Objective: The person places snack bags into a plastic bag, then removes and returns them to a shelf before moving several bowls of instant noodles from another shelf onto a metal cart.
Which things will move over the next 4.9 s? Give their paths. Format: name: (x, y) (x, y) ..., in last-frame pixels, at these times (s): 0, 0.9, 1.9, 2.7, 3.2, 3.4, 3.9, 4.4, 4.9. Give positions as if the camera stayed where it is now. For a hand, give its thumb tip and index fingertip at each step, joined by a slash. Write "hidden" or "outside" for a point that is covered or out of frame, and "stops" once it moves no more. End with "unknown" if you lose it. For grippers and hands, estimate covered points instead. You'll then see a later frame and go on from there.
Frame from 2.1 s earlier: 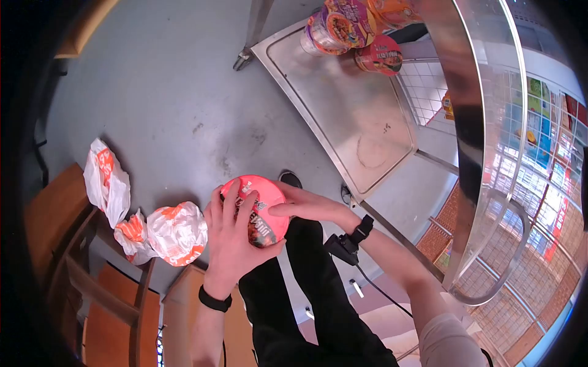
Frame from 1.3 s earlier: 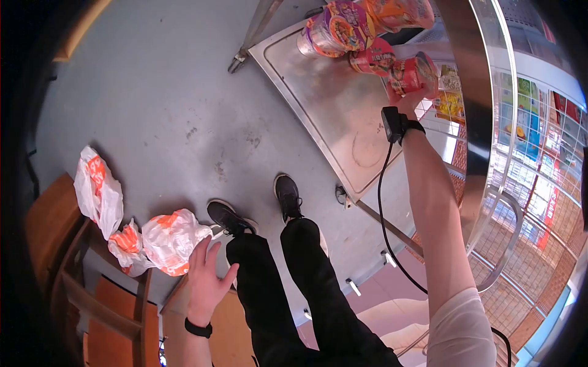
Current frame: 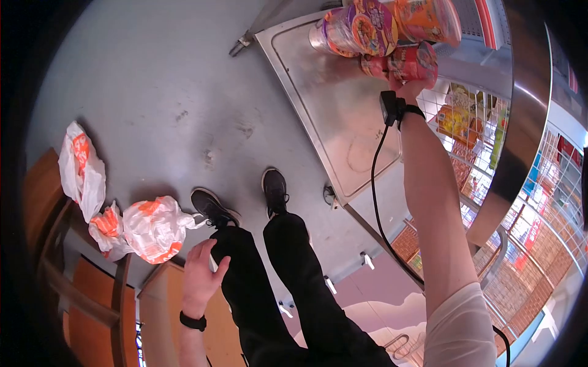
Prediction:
right hand: (432, 76)/(414, 64) outside/(201, 350) unknown

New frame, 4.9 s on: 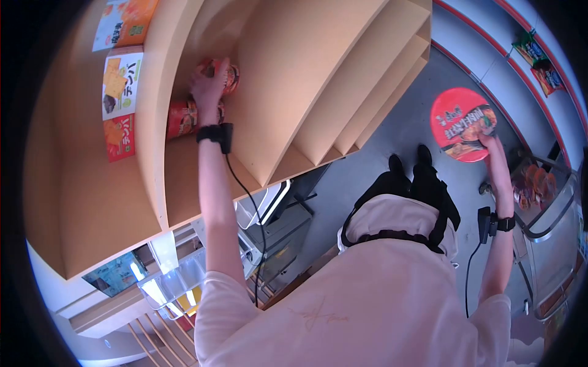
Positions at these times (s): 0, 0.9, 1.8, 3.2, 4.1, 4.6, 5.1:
red instant noodle bowl: (464, 125) (502, 136) (518, 208) (500, 267) (513, 236) (523, 210) (522, 205)
red instant noodle bowl: (219, 76) (277, 56) (404, 198) (456, 316) (455, 297) (462, 296) (467, 292)
left hand: (228, 60)/(205, 64) (294, 77)/(264, 52) (412, 234)/(406, 219) (463, 327)/(456, 325) (461, 303)/(456, 298) (468, 301)/(462, 297) (473, 297)/(468, 293)
right hand: (482, 133)/(478, 122) (519, 148)/(512, 135) (530, 214)/(521, 200) (504, 262)/(501, 253) (518, 233)/(513, 227) (526, 208)/(523, 202) (527, 208)/(523, 205)

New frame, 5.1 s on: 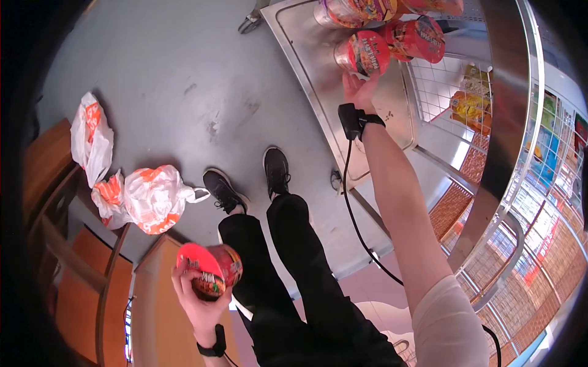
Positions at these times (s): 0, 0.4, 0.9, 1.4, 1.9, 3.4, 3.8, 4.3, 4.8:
red instant noodle bowl: (210, 270) (243, 206) (377, 76) (388, 49) (388, 49) hidden hidden hidden hidden
left hand: (224, 287)/(199, 277) (259, 236)/(238, 204) (237, 226)/(204, 183) (203, 248)/(187, 224) (201, 249)/(188, 227) unknown
right hand: (374, 68)/(359, 72) (260, 198)/(252, 170) (400, 94)/(377, 84) (413, 62)/(395, 58) (402, 65)/(390, 68) unknown

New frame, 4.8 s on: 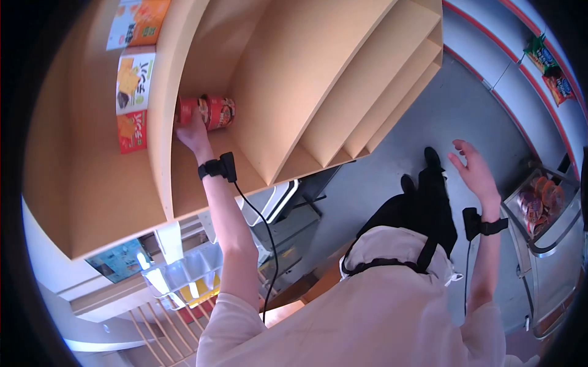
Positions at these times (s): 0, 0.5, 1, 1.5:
red instant noodle bowl: (191, 111) (191, 115) (193, 113) (210, 93)
left hand: (197, 105)/(182, 107) (186, 100)/(175, 119) (184, 100)/(177, 113) (203, 91)/(192, 104)
right hand: (451, 155)/(456, 144) (460, 128)/(464, 122) (455, 126)/(458, 119) (453, 129)/(455, 118)

